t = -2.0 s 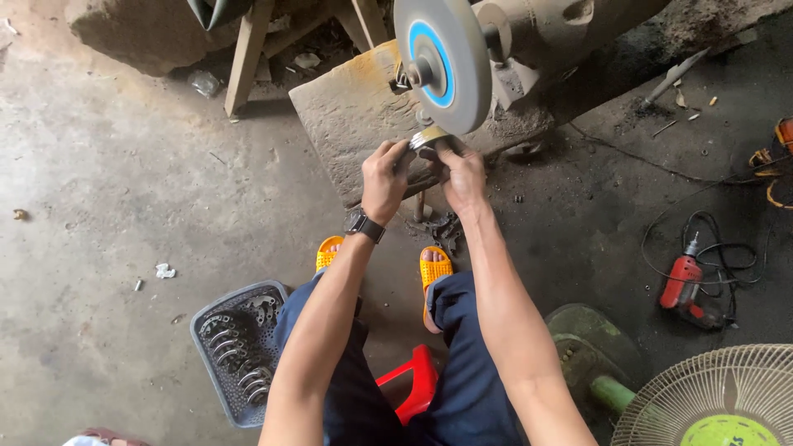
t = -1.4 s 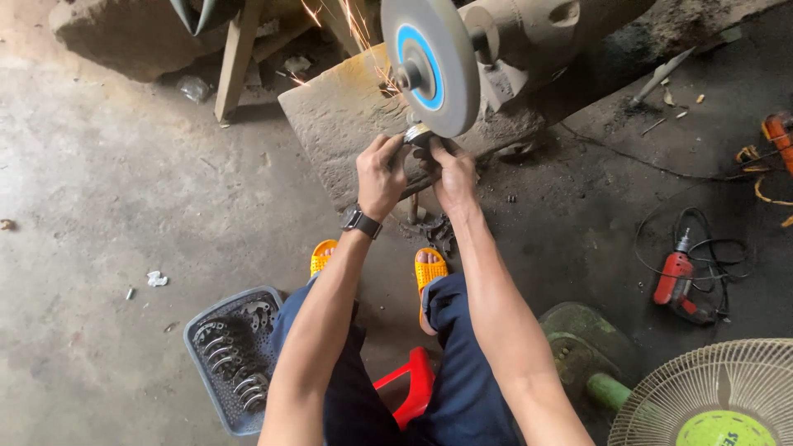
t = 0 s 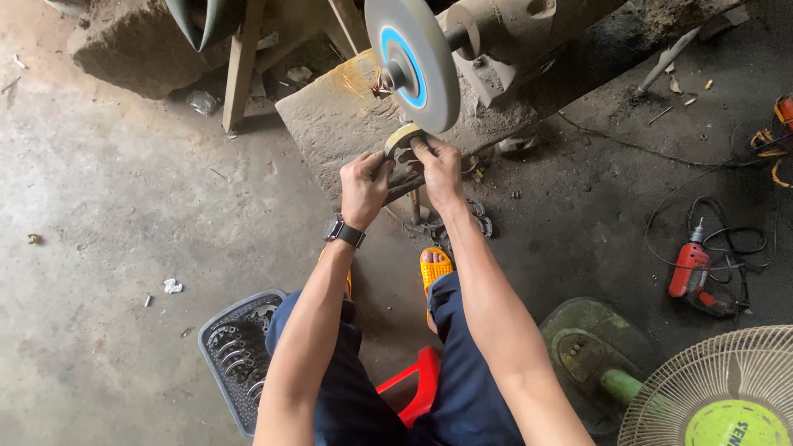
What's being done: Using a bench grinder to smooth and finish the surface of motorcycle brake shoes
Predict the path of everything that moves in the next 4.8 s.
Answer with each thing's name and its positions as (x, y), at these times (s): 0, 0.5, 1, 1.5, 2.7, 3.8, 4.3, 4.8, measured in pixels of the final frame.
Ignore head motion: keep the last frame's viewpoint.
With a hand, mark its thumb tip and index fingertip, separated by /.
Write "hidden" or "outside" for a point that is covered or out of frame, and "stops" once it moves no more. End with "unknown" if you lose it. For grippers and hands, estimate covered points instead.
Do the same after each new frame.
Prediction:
curved metal brake shoe: (403, 136) (439, 142) (421, 140) (405, 144) (409, 161) (143, 410) (213, 365) (213, 355)
left hand: (390, 163)/(388, 168) (424, 143)/(426, 151) (411, 153)/(416, 158) (391, 170)/(395, 171) (393, 187)/(393, 187) (164, 415)/(158, 415) (228, 359)/(227, 364) (221, 351)/(222, 352)
right hand: (414, 139)/(407, 137) (454, 144)/(444, 148) (439, 138)/(433, 143) (417, 145)/(413, 144) (412, 160)/(409, 161) (421, 255)/(417, 253) (440, 234)/(438, 233) (425, 245)/(424, 245)

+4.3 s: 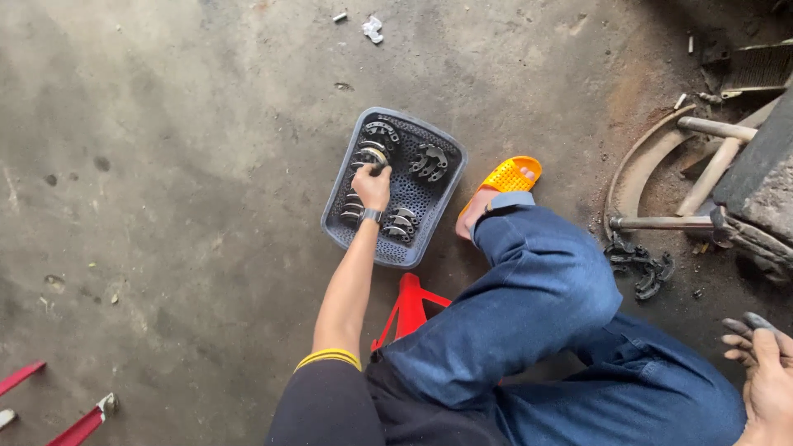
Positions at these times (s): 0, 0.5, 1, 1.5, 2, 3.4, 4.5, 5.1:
left hand: (389, 167)/(382, 167) (382, 148)/(378, 148) (456, 238)/(451, 233) (454, 248)/(458, 235) unknown
right hand: (758, 327)/(747, 319) (754, 331)/(743, 325) (737, 355)/(734, 355) (643, 310)/(643, 310) (659, 274)/(655, 277) outside outside outside

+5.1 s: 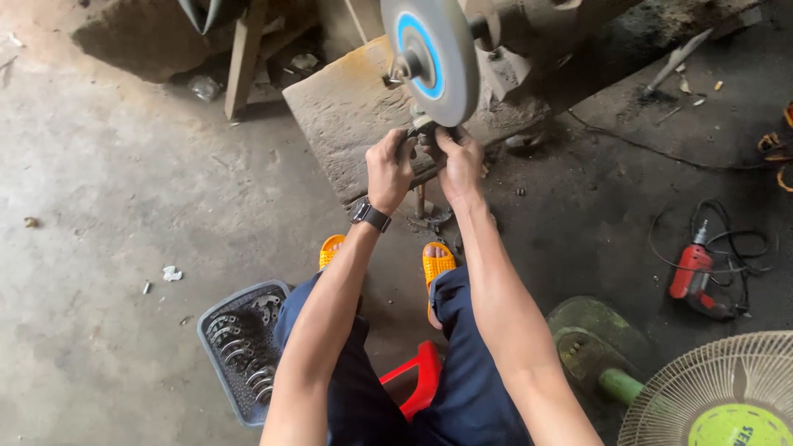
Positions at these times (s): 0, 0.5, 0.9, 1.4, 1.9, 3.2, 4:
right hand: (437, 125)/(437, 123) (445, 126)/(446, 124) (424, 123)/(422, 128) (427, 123)/(425, 126) (433, 129)/(431, 126) (423, 127)/(421, 129) (426, 123)/(425, 126)

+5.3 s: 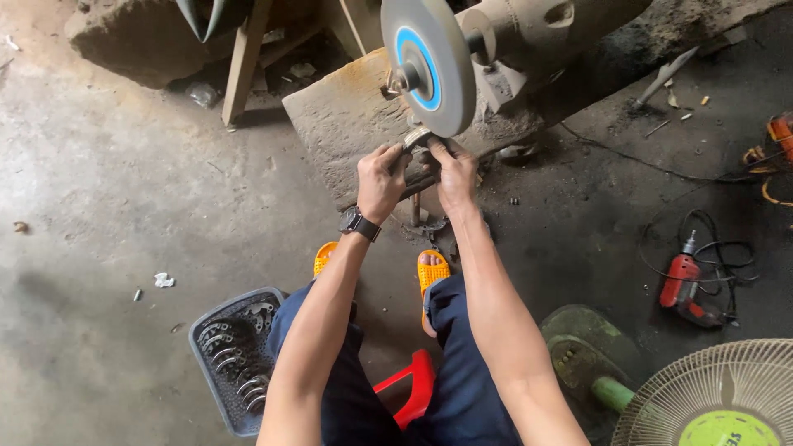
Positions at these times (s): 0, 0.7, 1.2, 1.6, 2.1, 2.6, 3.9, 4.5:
curved metal brake shoe: (416, 138) (413, 138) (410, 133) (399, 141) (432, 140) (449, 140) (445, 146) (428, 152)
left hand: (408, 154)/(407, 159) (401, 162)/(399, 166) (401, 153)/(399, 161) (383, 158)/(383, 158) (420, 150)/(420, 149) (435, 143)/(438, 146) (427, 145)/(431, 146) (410, 173)/(411, 170)
right hand: (428, 138)/(425, 137) (423, 141)/(420, 140) (423, 133)/(420, 136) (404, 142)/(403, 137) (446, 145)/(444, 143) (465, 141)/(458, 144) (453, 145)/(447, 140) (433, 154)/(428, 148)

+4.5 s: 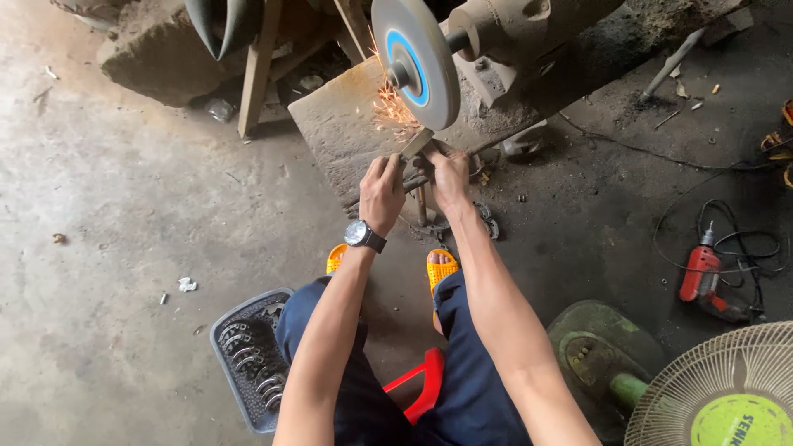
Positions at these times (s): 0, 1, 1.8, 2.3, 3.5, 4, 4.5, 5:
curved metal brake shoe: (416, 144) (415, 302) (191, 414) (225, 377) hidden hidden hidden hidden
left hand: (400, 164)/(401, 160) (413, 326)/(418, 312) (212, 414)/(206, 416) (237, 372)/(236, 376) (309, 386)/(302, 383) (279, 355)/(274, 356) (249, 304)/(246, 312) (405, 243)/(406, 234)
right hand: (422, 146)/(418, 141) (426, 291)/(417, 298) (402, 251)/(396, 246) (407, 248)/(406, 244) (504, 241)/(503, 243) (472, 225)/(475, 222) (467, 219)/(467, 214) (521, 228)/(528, 222)

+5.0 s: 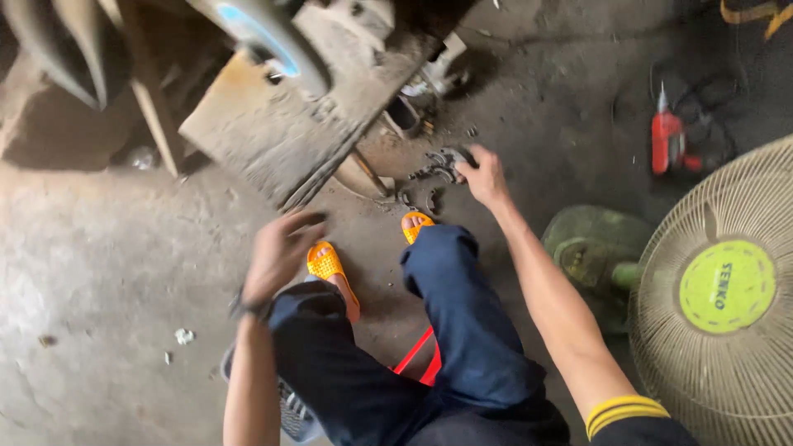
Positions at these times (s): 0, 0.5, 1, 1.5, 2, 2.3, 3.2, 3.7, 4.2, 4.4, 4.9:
curved metal brake shoe: (458, 157) (339, 129) (294, 113) (305, 108) (293, 107) (308, 106) (292, 111) (294, 111) (289, 114) (285, 116) (276, 122)
left hand: (324, 226)/(327, 216) (333, 156)/(337, 170) (286, 126)/(289, 134) (295, 113)/(295, 116) (285, 115)/(285, 116) (296, 111)/(297, 110) (291, 124)/(292, 125) (292, 125)/(294, 127) (291, 132)/(295, 138) (288, 133)/(293, 141) (279, 147)/(278, 153)
right hand: (457, 164)/(462, 156) (341, 137)/(348, 129) (311, 109)/(313, 103) (316, 96)/(318, 95) (307, 100)/(309, 99) (319, 95)/(321, 95) (305, 101)/(307, 103) (306, 101)/(308, 101) (299, 106)/(301, 108) (297, 108)/(298, 112) (284, 121)/(288, 122)

